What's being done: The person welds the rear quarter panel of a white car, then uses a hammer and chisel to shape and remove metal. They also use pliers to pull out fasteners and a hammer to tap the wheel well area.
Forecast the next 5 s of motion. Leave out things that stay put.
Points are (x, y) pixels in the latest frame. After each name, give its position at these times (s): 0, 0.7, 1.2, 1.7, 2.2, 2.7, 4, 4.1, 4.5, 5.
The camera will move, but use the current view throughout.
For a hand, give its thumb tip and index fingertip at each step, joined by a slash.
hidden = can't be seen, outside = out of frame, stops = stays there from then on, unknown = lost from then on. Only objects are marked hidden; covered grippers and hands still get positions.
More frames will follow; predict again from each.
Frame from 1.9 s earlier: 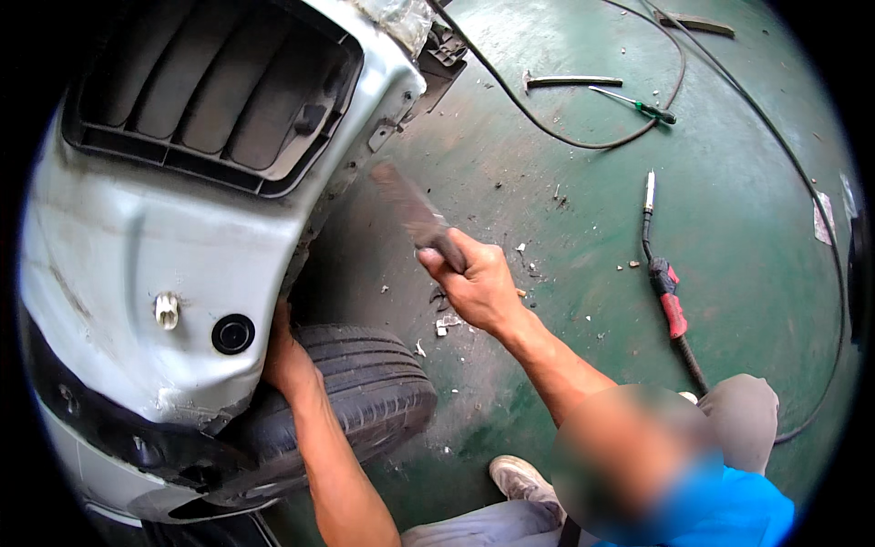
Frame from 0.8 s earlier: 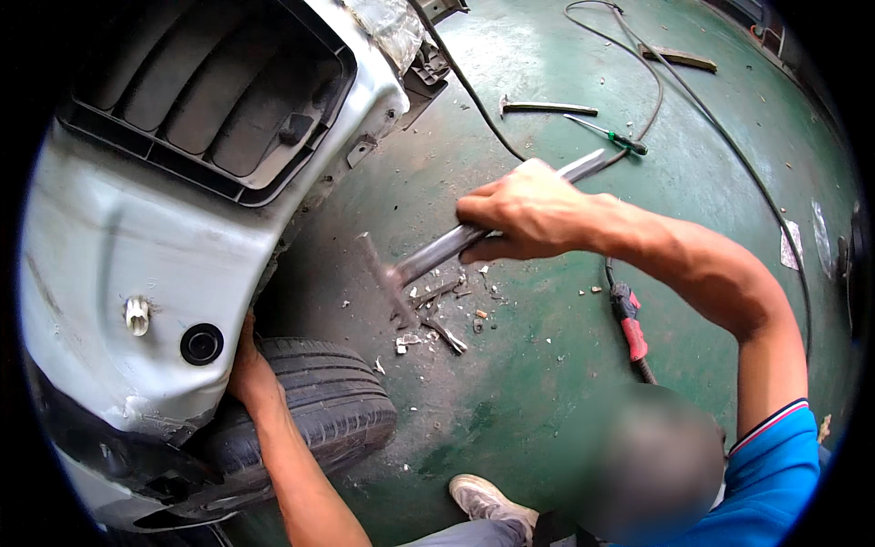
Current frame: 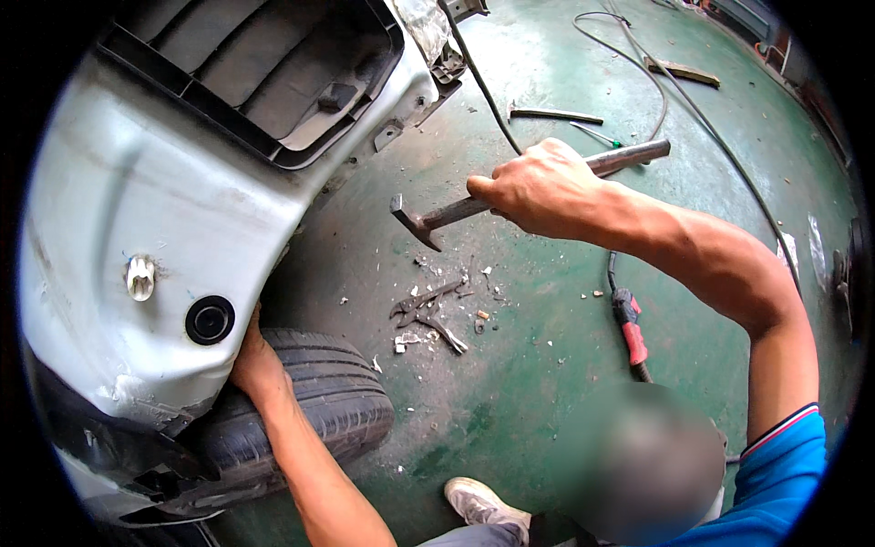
steel-handled hammer: (481, 202) (481, 175) (461, 200) (467, 215) (439, 180) (503, 184) (453, 171) (460, 177) (481, 294) (515, 378)
right hand: (496, 201)/(498, 186) (494, 184)/(494, 165) (483, 222)/(486, 194) (437, 247)/(450, 223) (420, 222)/(444, 208) (443, 219)/(465, 201) (437, 193)/(446, 181) (440, 211)/(455, 204) (484, 316)/(490, 300) (509, 380)/(511, 377)

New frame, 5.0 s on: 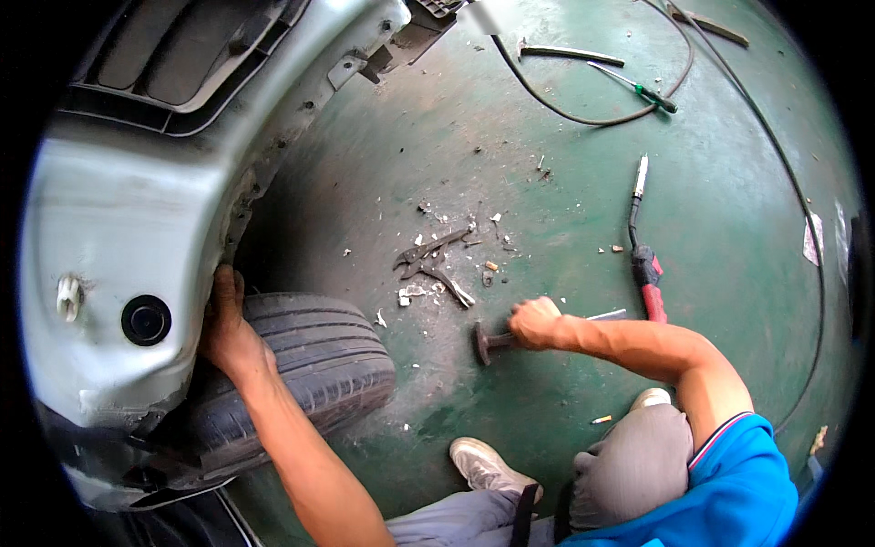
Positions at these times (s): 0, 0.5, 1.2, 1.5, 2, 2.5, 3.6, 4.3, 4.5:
silver locking pliers: (432, 261) (435, 253) (424, 242) (393, 240) (438, 275) (465, 279) (342, 212) (331, 206) (337, 201)
left hand: (225, 270)/(207, 265) (329, 313)/(300, 308) (429, 257)/(427, 249) (427, 265)/(412, 225) (413, 273)/(414, 241) (420, 280)/(428, 260) (374, 208)/(367, 196) (359, 182)/(352, 174) (362, 180)/(355, 171)
right hand: (523, 333)/(525, 330) (449, 286)/(457, 277) (481, 258)/(481, 223) (453, 264)/(470, 267) (511, 250)/(498, 281) (511, 292)/(522, 289) (394, 241)/(405, 229) (427, 303)/(398, 200) (408, 279)/(396, 196)

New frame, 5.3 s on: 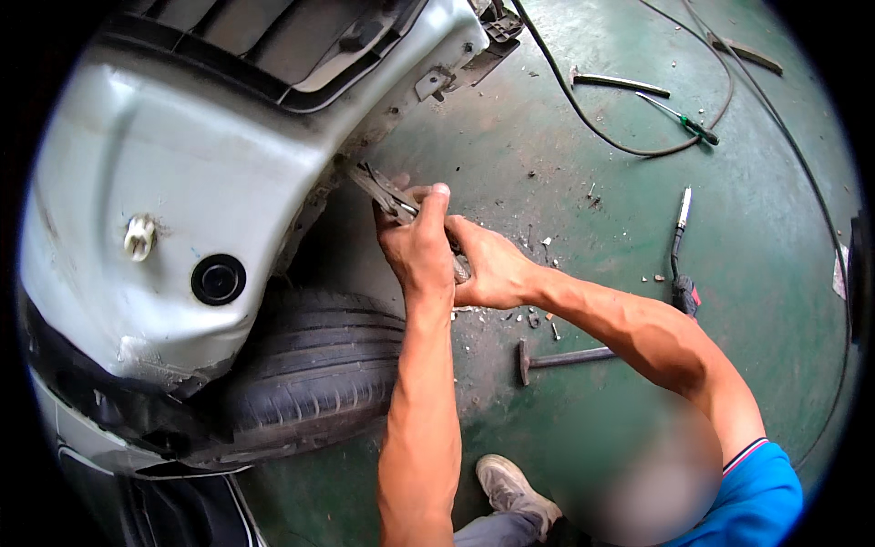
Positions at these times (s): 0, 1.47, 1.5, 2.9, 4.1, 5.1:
steel-handled hammer: (569, 358) (567, 246) (564, 242) (536, 242) (469, 275) (475, 272)
left hand: (433, 187)/(416, 181) (467, 235)/(443, 217) (468, 234)/(444, 216) (476, 235)/(462, 226) (474, 237)/(463, 229) (464, 234)/(456, 223)
right hand: (442, 290)/(449, 236) (569, 280)/(565, 289) (557, 265)/(552, 278) (547, 240)/(528, 244) (448, 262)/(454, 285) (454, 250)/(464, 290)

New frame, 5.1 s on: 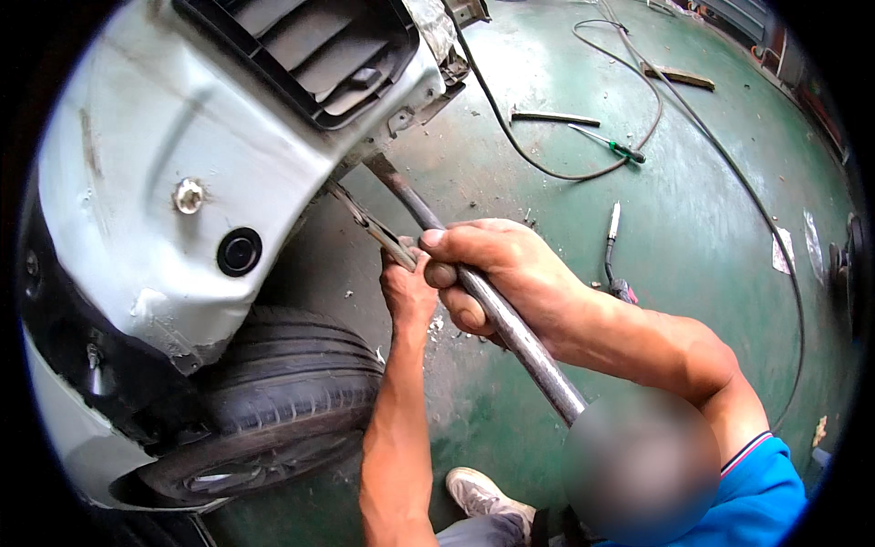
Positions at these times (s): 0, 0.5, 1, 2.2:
steel-handled hammer: (448, 250) (469, 256) (504, 302) (425, 329)
left hand: (420, 254)/(413, 246) (432, 251)/(421, 242) (328, 266)/(330, 241) (310, 235)/(323, 223)
right hand: (430, 238)/(438, 269) (458, 247)/(461, 269) (531, 352)/(501, 333) (429, 365)/(424, 355)

